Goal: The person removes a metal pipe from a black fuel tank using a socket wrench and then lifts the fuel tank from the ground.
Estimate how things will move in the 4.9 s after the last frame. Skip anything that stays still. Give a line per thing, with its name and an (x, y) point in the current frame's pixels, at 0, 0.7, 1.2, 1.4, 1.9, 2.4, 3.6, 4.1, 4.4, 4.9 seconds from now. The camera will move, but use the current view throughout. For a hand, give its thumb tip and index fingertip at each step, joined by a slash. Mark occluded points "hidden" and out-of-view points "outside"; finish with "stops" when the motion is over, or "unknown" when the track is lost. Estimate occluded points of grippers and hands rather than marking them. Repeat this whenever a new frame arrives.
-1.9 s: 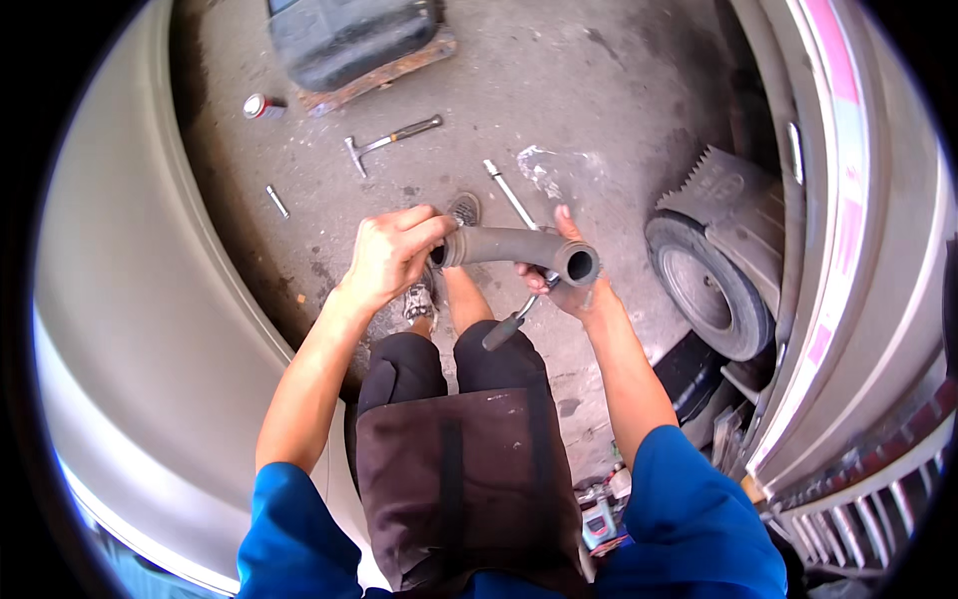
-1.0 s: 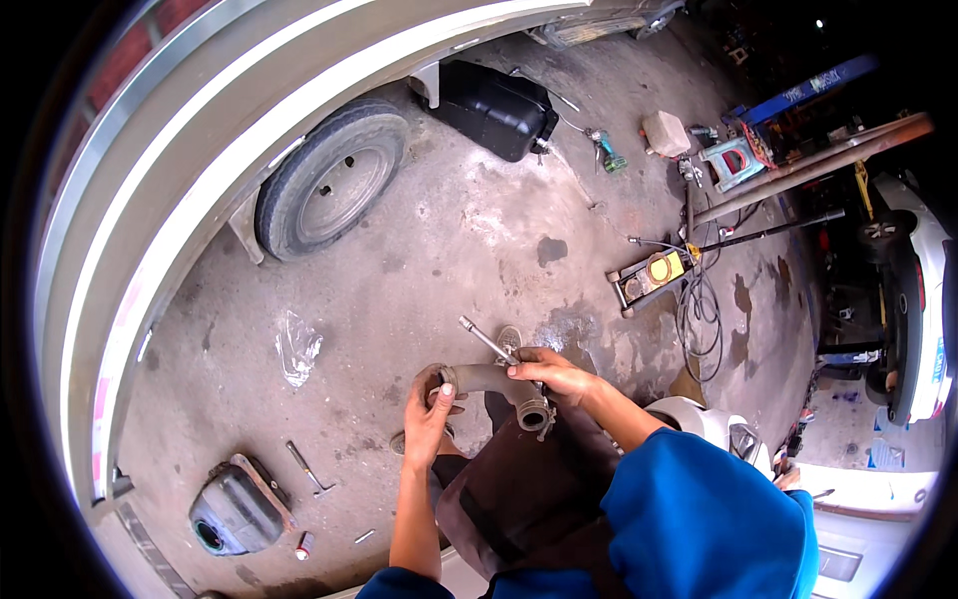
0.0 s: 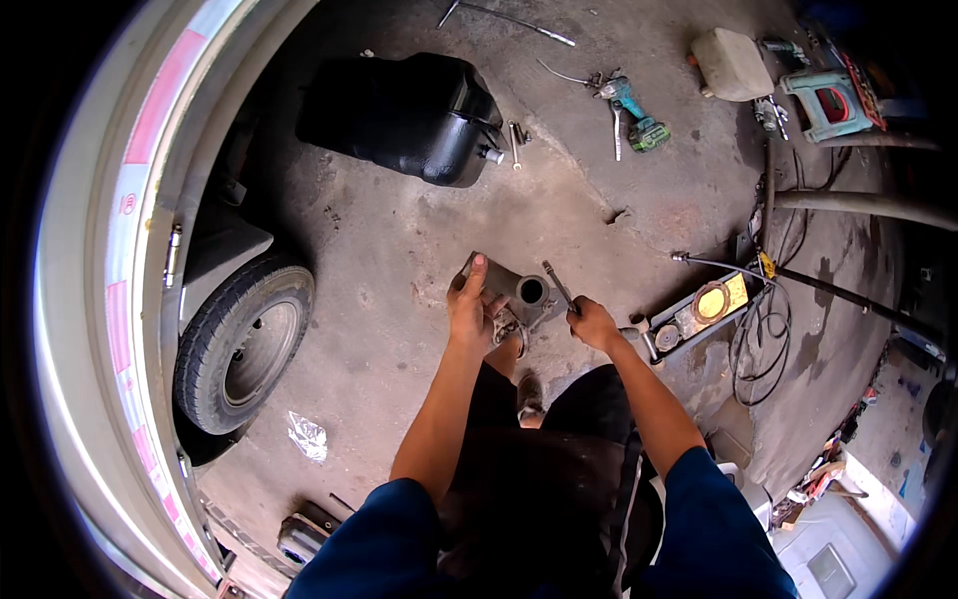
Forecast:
curved gray pipe with clamps: (504, 282) (519, 172) (519, 161) (515, 161) (506, 165) (513, 165) (513, 165) (500, 157) (509, 160) (500, 159)
ratchet socket wrench with extension: (576, 310) (543, 238) stops
left hand: (479, 257)/(483, 264) (502, 168)/(493, 178) (510, 156)/(512, 167) (510, 156)/(513, 172) (508, 158)/(506, 161) (444, 123)/(446, 125) (432, 97)/(425, 87) stops
right hand: (569, 315)/(574, 311) (525, 172)/(525, 190) (539, 164)/(533, 176) (539, 156)/(535, 170) (528, 161)/(525, 170) (520, 164)/(521, 169) (516, 162)/(515, 169) (512, 162)/(513, 168) stops

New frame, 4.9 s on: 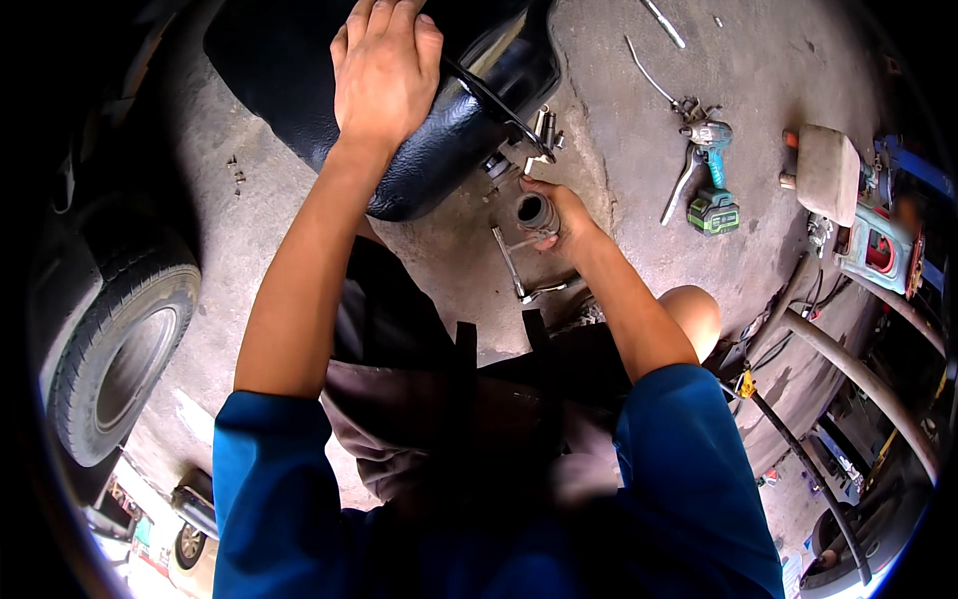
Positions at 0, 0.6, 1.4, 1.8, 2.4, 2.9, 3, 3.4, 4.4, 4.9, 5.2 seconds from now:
curved gray pipe with clamps: (521, 204) (527, 198) (541, 189) (516, 194) (553, 210) stops
ratchet socket wrench with extension: (524, 297) (524, 297) (524, 297) (524, 297) (512, 284) (576, 289) (591, 302) (710, 302) (486, 249) (498, 248) (495, 247)
left hand: (421, 22)/outside (432, 16)/outside (437, 16)/outside (454, 21)/outside outside (311, 90)/(292, 78) (290, 152)/(277, 135) (487, 176)/(485, 165) (517, 139)/(494, 140) (511, 144)/(492, 137) (510, 144)/(493, 138)
right hand: (525, 180)/(522, 187) (529, 165)/(526, 177) (533, 157)/(529, 166) (544, 150)/(533, 174) (522, 286)/(519, 277) (538, 295)/(518, 281) (549, 299)/(529, 285) (671, 236)/(666, 203) (507, 210)/(479, 189) (522, 208)/(490, 195) (515, 210)/(487, 190)

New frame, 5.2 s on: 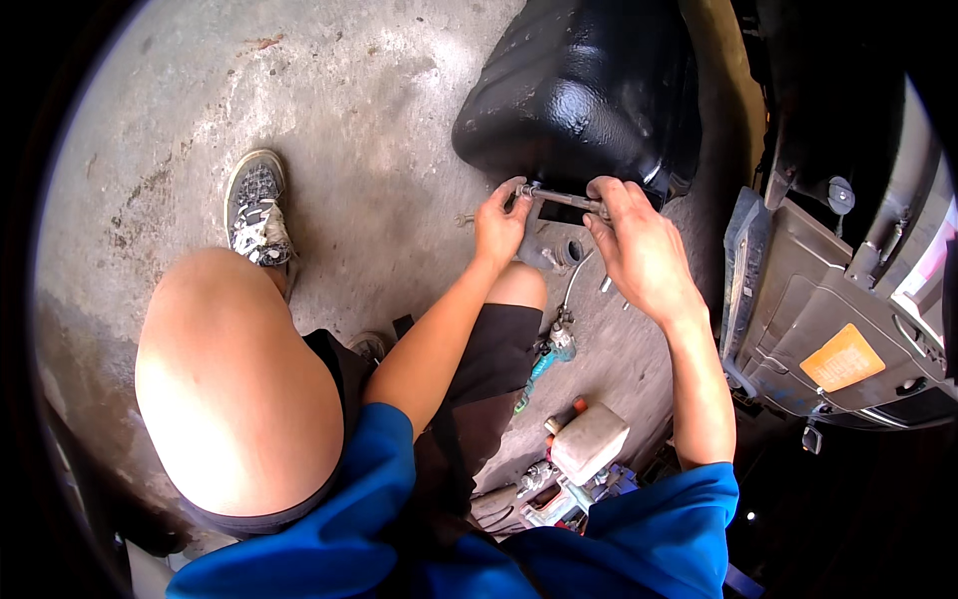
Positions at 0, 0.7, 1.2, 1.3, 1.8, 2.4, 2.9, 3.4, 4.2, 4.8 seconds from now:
ratchet socket wrench with extension: (602, 210) (628, 219) (603, 241) (594, 242) (577, 204) (605, 243) (596, 227) (596, 199) (588, 242) (620, 194)
left hand: (528, 194)/(522, 178) (536, 197)/(520, 177) (527, 202)/(520, 182) (527, 202)/(520, 182) (535, 207)/(525, 188) (545, 209)/(523, 190) (552, 206)/(528, 187) (534, 211)/(514, 196) (550, 207)/(543, 206) (548, 211)/(545, 206)
right hand: (592, 216)/(599, 189) (630, 240)/(638, 199) (613, 267)/(578, 233) (600, 261)/(578, 231) (574, 211)/(610, 210) (592, 245)/(603, 230) (595, 227)/(596, 217) (565, 213)/(568, 223) (584, 251)/(585, 240) (579, 202)/(579, 219)

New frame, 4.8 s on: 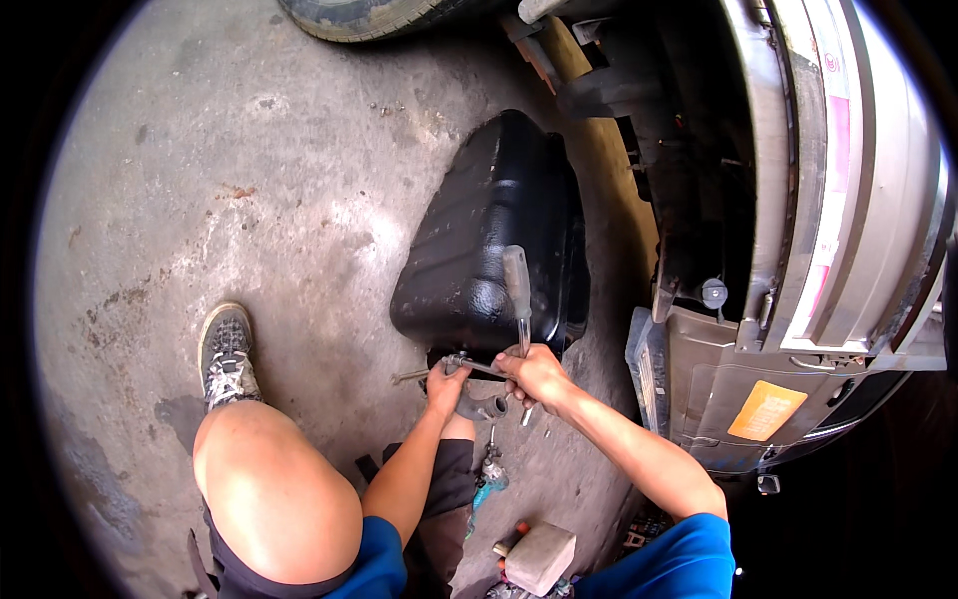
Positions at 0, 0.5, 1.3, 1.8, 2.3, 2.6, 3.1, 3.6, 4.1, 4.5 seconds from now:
ratchet socket wrench with extension: (524, 352) (522, 346) (500, 385) (497, 371) (508, 357) (505, 407) (501, 398) (497, 421) (505, 417) (494, 403)
right hand: (494, 361)/(495, 374) (500, 367)/(495, 366) (505, 378)/(506, 374) (503, 374)/(502, 373) (494, 370)/(497, 371) (497, 389)/(504, 382) (503, 378)/(499, 373) (498, 398)/(492, 386) (504, 395)/(498, 386) (495, 386)/(490, 379)

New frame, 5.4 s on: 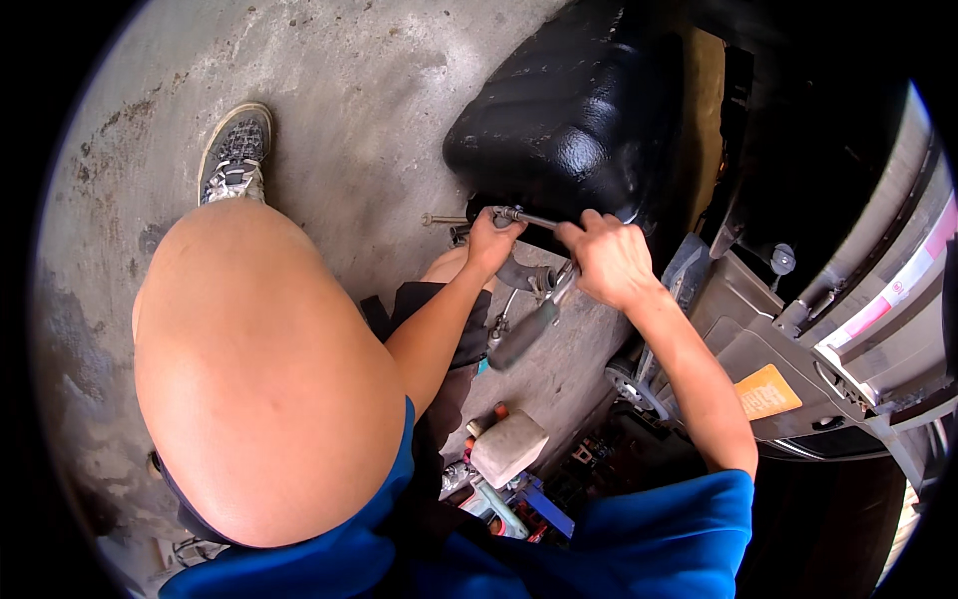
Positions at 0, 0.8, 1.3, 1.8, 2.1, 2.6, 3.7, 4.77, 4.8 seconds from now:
ratchet socket wrench with extension: (573, 261) (556, 271) (550, 269) (565, 276) (613, 241) (580, 237) (598, 267) (572, 249) (571, 248)
right hand: (581, 248)/(579, 238) (561, 260)/(559, 253) (557, 254)/(550, 246) (567, 265)/(568, 262) (584, 240)/(576, 236) (580, 233)/(576, 220) (569, 314)/(576, 291) (574, 265)/(584, 259) (574, 265)/(586, 258)

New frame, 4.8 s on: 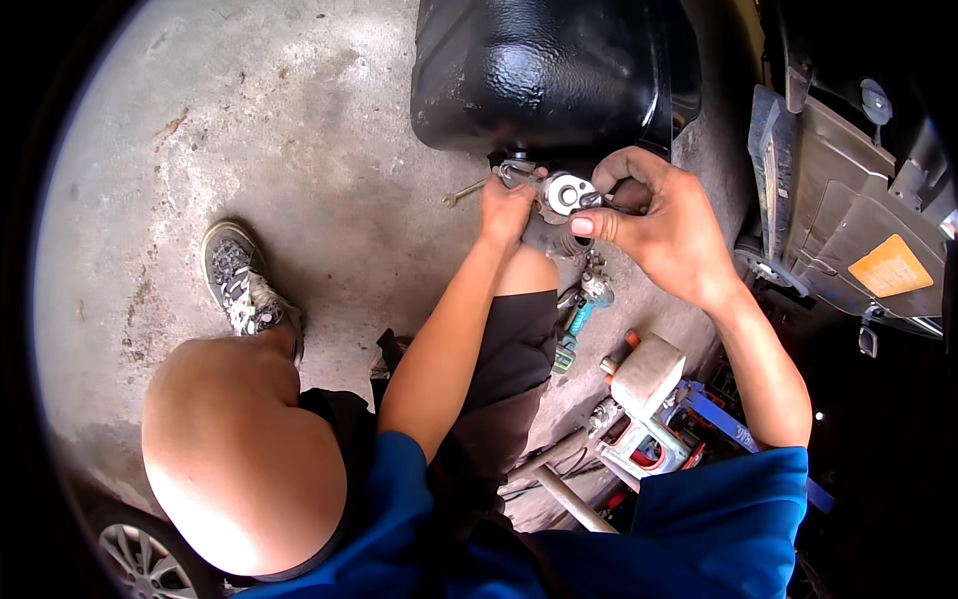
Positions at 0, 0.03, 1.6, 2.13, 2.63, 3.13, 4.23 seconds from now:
ratchet socket wrench with extension: (569, 195) (567, 194) (572, 197) (599, 173) (600, 182) (569, 186) (615, 172)
left hand: (539, 177)/(529, 169) (536, 177)/(526, 170) (638, 187)/(593, 186) (597, 116)/(571, 156) (603, 114)/(576, 158) (582, 111)/(556, 168) (608, 86)/(602, 146)
right hand: (574, 221)/(596, 196) (575, 221)/(599, 194) (504, 304)/(490, 330) (644, 250)/(650, 229) (567, 304)/(556, 306) (600, 277)/(609, 259) (642, 286)/(633, 263)

